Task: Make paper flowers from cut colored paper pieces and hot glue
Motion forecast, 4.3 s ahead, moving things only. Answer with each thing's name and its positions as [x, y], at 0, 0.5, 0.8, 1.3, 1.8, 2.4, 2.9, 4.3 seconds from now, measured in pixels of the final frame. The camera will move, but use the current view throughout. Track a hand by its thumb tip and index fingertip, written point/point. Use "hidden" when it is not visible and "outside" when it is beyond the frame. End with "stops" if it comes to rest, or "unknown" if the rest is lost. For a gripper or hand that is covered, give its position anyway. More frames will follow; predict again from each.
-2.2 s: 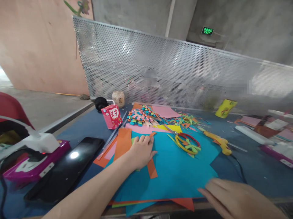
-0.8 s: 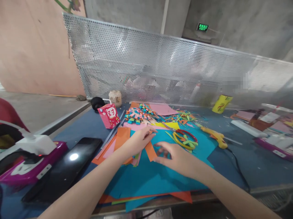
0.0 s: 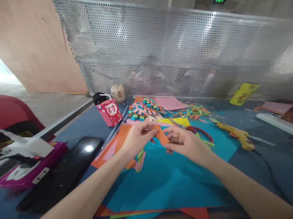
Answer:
orange paper strip: [161, 136] [167, 138] [169, 139] [166, 135] [166, 133] [165, 140] [164, 133] [167, 142]
left hand: [159, 130]/[160, 127] [167, 135]/[172, 135] [169, 142]/[171, 135] [164, 136]/[163, 134] [164, 135]/[162, 134] [163, 140]/[164, 143] [164, 137]/[160, 138] [170, 137]/[163, 145]
right hand: [165, 148]/[162, 134] [165, 138]/[174, 142] [167, 134]/[175, 143] [170, 138]/[173, 140] [169, 133]/[173, 132] [169, 138]/[166, 141] [167, 136]/[167, 139] [168, 138]/[168, 143]

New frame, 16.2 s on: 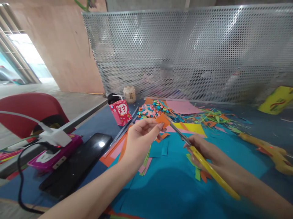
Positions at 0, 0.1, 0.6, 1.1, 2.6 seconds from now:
orange paper strip: [163, 121] [163, 121] [164, 123] [164, 124] [166, 126]
scissors with red and yellow handles: [195, 150] [195, 150] [195, 151] [195, 150] [196, 142]
right hand: [186, 155]/[189, 155] [185, 154]/[188, 155] [185, 152]/[191, 154] [185, 153]/[196, 156] [188, 145]/[194, 148]

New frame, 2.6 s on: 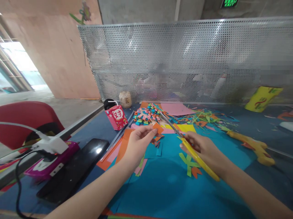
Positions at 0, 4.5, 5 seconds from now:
scissors with red and yellow handles: [185, 142] hidden [184, 155]
left hand: [159, 129]/[157, 131] [155, 134]/[150, 133] [156, 133]/[150, 134]

